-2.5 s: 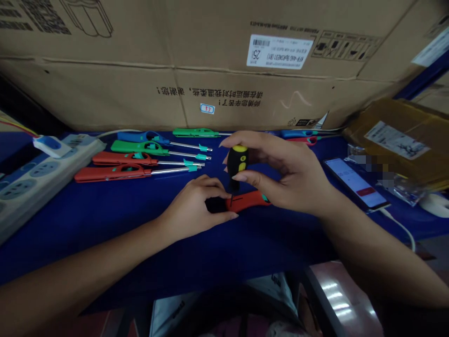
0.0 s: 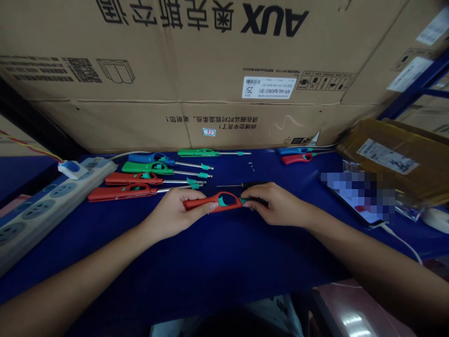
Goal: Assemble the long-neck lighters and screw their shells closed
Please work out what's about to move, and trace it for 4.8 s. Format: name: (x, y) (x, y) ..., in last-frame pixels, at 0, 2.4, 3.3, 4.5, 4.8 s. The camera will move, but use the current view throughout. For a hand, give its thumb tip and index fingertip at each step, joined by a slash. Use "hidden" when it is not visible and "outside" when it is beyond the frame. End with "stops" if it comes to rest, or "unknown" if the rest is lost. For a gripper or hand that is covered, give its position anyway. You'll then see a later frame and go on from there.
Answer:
black and yellow screwdriver: (246, 185) (255, 178) stops
assembled red long-neck lighter: (220, 201) (296, 165) stops
red lighter cover shell half: (121, 192) hidden (226, 201) (230, 195) (230, 195)
red lighter base shell half: hidden hidden (231, 226) (229, 213) (229, 211)
metal lighter neck tube with teal collar: (179, 188) hidden (291, 199) stops
right hand: (245, 203)/(242, 206) (260, 182)/(254, 177) (247, 199)/(246, 199) (250, 205)/(247, 211) (251, 209)/(246, 205)

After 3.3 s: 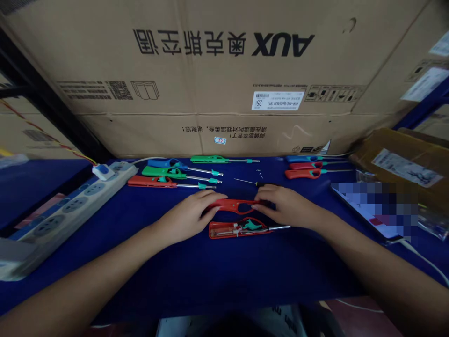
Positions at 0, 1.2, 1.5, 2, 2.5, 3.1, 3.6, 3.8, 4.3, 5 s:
red lighter cover shell half: (235, 206) (238, 200) (238, 200) (238, 200) (235, 195) stops
red lighter base shell half: (239, 230) (237, 218) (237, 216) (232, 225) (243, 232) (243, 232) (243, 232) (243, 232) (233, 232) (241, 240)
teal plastic trigger: (251, 226) (251, 226) (251, 226) (257, 237) (262, 203) (263, 204) (264, 205) (263, 204) hidden hidden
clear lighter fuel tank: (224, 231) (224, 231) (224, 231) (224, 231) (224, 231) (227, 215) (227, 215) (227, 214) (230, 216) (233, 216)
left hand: (219, 205)/(229, 199) (225, 225)/(229, 212) (223, 222)/(231, 210) (223, 229)/(231, 223) (219, 208)/(222, 211) (225, 215)/(227, 211) (226, 213)/(229, 211) (222, 213)/(222, 209) (225, 241)/(219, 229) (232, 252)/(230, 234)
right hand: (255, 205)/(254, 206) (258, 211)/(255, 217) (258, 215)/(254, 211) (260, 239)/(257, 242) (262, 201)/(254, 200) (246, 211)/(244, 210) (249, 204)/(249, 203) (249, 203)/(245, 201) (240, 219)/(230, 213) (238, 217)/(233, 214)

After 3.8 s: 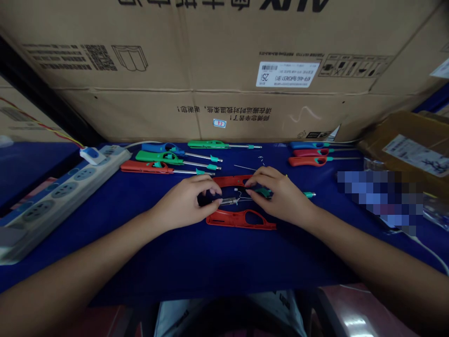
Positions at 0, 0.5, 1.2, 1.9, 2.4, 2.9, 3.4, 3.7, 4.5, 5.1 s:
red lighter base shell half: (241, 220) (232, 220) (240, 228) (231, 214) (232, 213) (234, 215) (247, 212) (247, 210) (243, 208) (243, 207)
metal lighter neck tube with teal collar: (307, 195) (307, 195) (307, 195) (307, 195) (307, 195) (307, 195) (284, 200) (272, 201) (268, 209) (276, 203)
clear lighter fuel tank: (226, 201) (229, 204) (232, 204) (229, 216) (231, 215) (230, 215) (231, 216) (231, 214) (228, 210) (227, 208)
left hand: (221, 201)/(221, 197) (223, 229)/(217, 217) (230, 240)/(229, 221) (227, 233)/(224, 212) (226, 213)/(231, 206) (227, 217)/(236, 217) (229, 222)/(238, 213) (227, 219)/(239, 215) (222, 215)/(233, 212) (221, 213)/(232, 210)
right hand: (249, 190)/(245, 189) (239, 207)/(229, 201) (237, 205)/(232, 201) (243, 217)/(236, 213) (245, 210)/(239, 209) (245, 216)/(237, 218) (280, 200)/(273, 198) (279, 200)/(279, 206) (278, 207)/(275, 214) (276, 201)/(268, 207)

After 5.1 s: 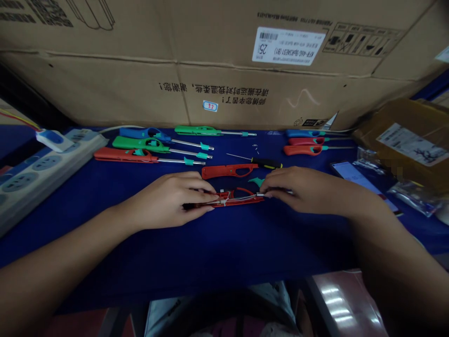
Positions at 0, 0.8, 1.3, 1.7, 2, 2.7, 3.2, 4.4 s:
metal lighter neck tube with teal collar: (270, 194) (269, 193) (269, 195) (258, 204) (270, 195) (258, 198) (256, 198) (263, 199)
left hand: (211, 205)/(223, 202) (207, 201)/(221, 199) (206, 198)/(219, 196) (211, 207)/(222, 206) (211, 209)/(218, 205) (225, 209)/(234, 206) (224, 211)/(229, 213) (226, 211)/(231, 212)
right hand: (270, 192)/(261, 198) (265, 193)/(257, 199) (261, 197)/(257, 201) (256, 206)/(260, 207) (257, 202)/(254, 200) (248, 206)/(243, 207) (247, 204)/(241, 208) (249, 206)/(240, 210)

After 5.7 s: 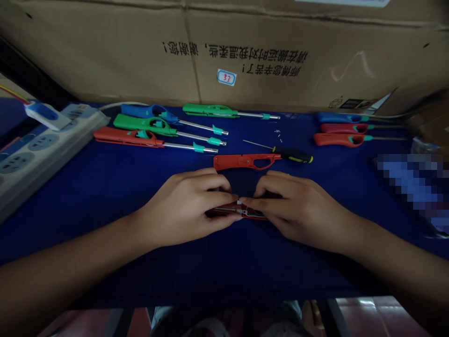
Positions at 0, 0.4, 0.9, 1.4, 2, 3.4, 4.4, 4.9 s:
red lighter base shell half: (244, 211) (246, 210) (251, 207) (257, 207) (253, 208) (251, 213) stops
metal lighter neck tube with teal collar: hidden hidden (285, 215) (307, 213) (291, 212) (295, 209) hidden hidden
teal plastic trigger: hidden hidden hidden (279, 179) (274, 186) (262, 187) (264, 199) (262, 203)
left hand: (238, 212)/(237, 206) (239, 212)/(239, 207) (239, 214)/(241, 199) (237, 213)/(249, 200) (238, 213)/(247, 202) (243, 200)/(246, 197) (244, 200)/(245, 201) (244, 202)/(248, 202)
right hand: (259, 205)/(242, 205) (262, 204)/(249, 203) (275, 192)/(255, 191) (286, 185)/(281, 178) (273, 198)/(263, 187) (262, 187)/(258, 184) (263, 203)/(261, 205) (258, 206)/(254, 208)

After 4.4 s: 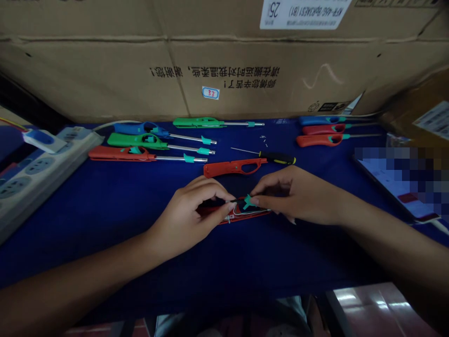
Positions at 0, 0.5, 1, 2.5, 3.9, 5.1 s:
teal plastic trigger: (249, 201) (248, 206) (248, 208) (245, 209) (247, 212) (243, 206)
left hand: (232, 204)/(234, 205) (233, 206)/(236, 206) (235, 209)/(238, 209) (235, 225)/(239, 213) (235, 225)/(242, 209) (227, 219)/(244, 214)
right hand: (250, 206)/(249, 208) (246, 209)/(243, 212) (245, 210)/(240, 212) (249, 210)/(254, 207) (266, 213)/(259, 224) (265, 211)/(261, 216)

